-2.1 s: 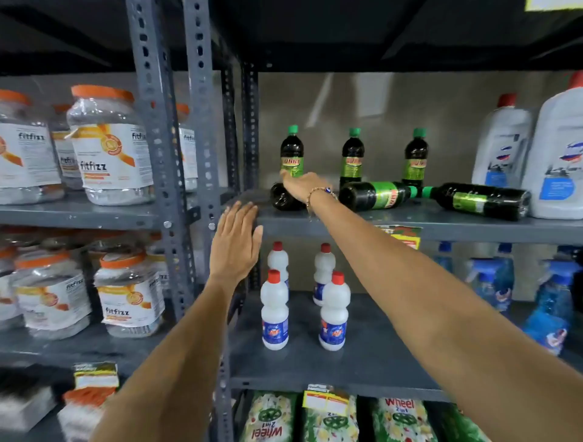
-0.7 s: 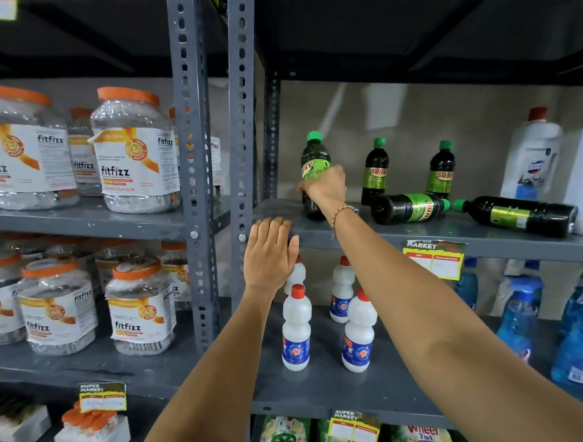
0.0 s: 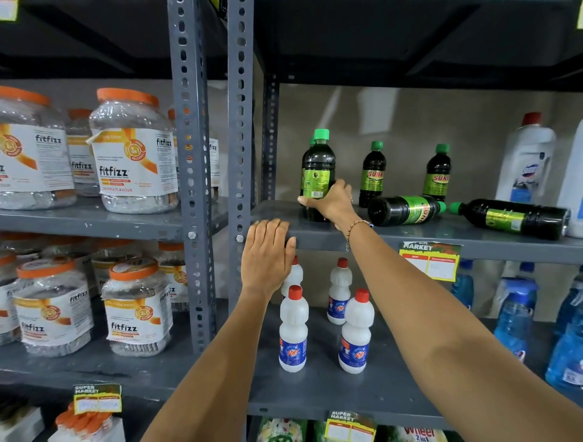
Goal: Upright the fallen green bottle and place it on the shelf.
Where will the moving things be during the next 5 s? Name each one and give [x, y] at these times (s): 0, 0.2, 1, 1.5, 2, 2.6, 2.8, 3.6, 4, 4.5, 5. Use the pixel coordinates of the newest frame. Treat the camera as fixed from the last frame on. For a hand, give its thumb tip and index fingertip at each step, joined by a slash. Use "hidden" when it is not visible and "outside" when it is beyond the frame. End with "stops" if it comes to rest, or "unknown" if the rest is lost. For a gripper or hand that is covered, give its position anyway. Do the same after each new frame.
left hand: [288, 236]/[279, 226] [288, 237]/[279, 226] [288, 237]/[279, 227] [288, 237]/[279, 227] [288, 237]/[279, 227] [289, 238]/[279, 226] [288, 237]/[279, 226] [310, 201]/[294, 181] [312, 212]/[305, 199] [315, 217]/[300, 197] [315, 217]/[297, 198]
right hand: [300, 198]/[331, 185] [303, 199]/[329, 190] [303, 201]/[330, 193] [298, 207]/[317, 204] [299, 210]/[322, 200] [299, 213]/[329, 198] [298, 212]/[329, 199] [324, 206]/[341, 196] [319, 211]/[322, 204] [324, 215]/[325, 206] [324, 215]/[326, 207]

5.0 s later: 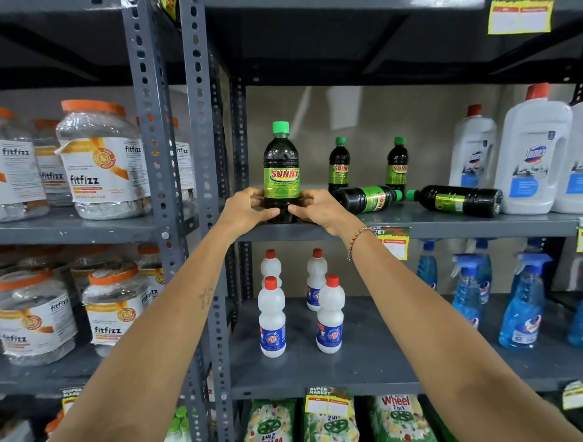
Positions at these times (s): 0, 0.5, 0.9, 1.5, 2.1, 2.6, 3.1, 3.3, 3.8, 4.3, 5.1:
dark Sunny bottle with green cap: [367, 199] [362, 199] [373, 202] [384, 204] [358, 173] stops
left hand: [279, 211]/[263, 195] [341, 217]/[334, 214] [339, 228]/[328, 220] [341, 229]/[325, 220] [338, 230]/[325, 220] [337, 231]/[324, 221] [337, 232]/[326, 222] [337, 231]/[325, 221] [338, 232]/[325, 222] [339, 232]/[326, 223] [351, 201]/[332, 186]
right hand: [287, 209]/[291, 202] [337, 176]/[378, 181] [348, 186]/[357, 192] [356, 203]/[374, 194] [346, 187]/[374, 176] [348, 203]/[370, 186] [346, 207]/[367, 193] [345, 208]/[367, 192] [345, 208]/[364, 193] [346, 210]/[362, 194] [364, 204]/[361, 195]

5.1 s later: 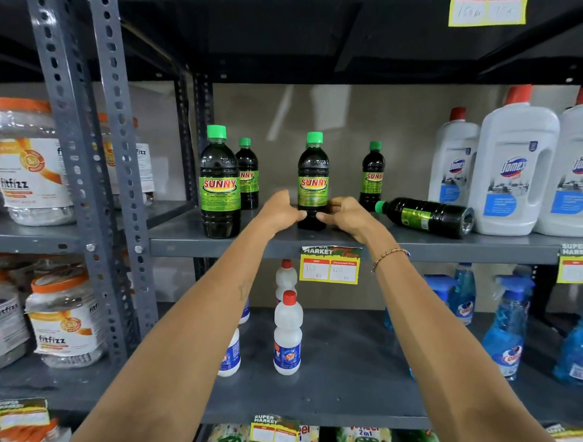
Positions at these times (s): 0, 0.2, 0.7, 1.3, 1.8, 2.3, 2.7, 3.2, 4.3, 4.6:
dark Sunny bottle with green cap: [424, 217] [424, 217] [424, 217] [424, 217] [424, 217] [424, 217] [430, 218] [432, 214] [410, 185] [410, 185]
left hand: [304, 214]/[287, 195] [307, 221]/[301, 207] [311, 226]/[303, 209] [309, 229]/[299, 210] [309, 229]/[298, 209] [362, 216]/[362, 212] [398, 247]/[380, 241] stops
right hand: [317, 217]/[319, 207] [318, 218]/[318, 207] [322, 223]/[322, 209] [323, 226]/[323, 211] [323, 227]/[323, 210] [403, 201]/[400, 194] [411, 209]/[438, 208] [406, 218]/[433, 208] [392, 213]/[411, 199] [392, 213]/[417, 196]

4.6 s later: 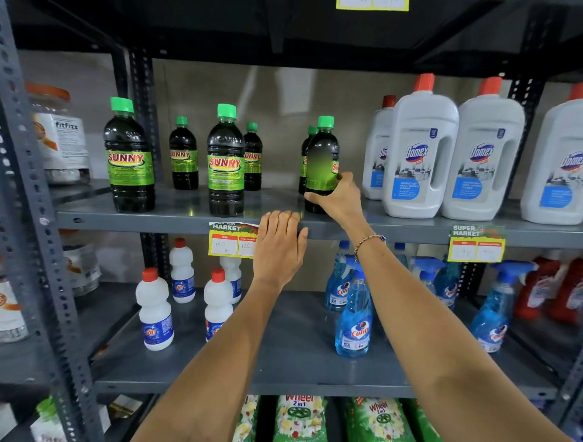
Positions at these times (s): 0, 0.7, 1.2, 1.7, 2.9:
left hand: [301, 227]/[291, 219] [301, 227]/[293, 219] [302, 227]/[293, 218] [299, 196]/[292, 200] [322, 204]/[309, 187]
right hand: [307, 194]/[335, 179] [302, 199]/[330, 186] [301, 199]/[329, 187] [317, 204]/[333, 190] [332, 202]/[338, 188]

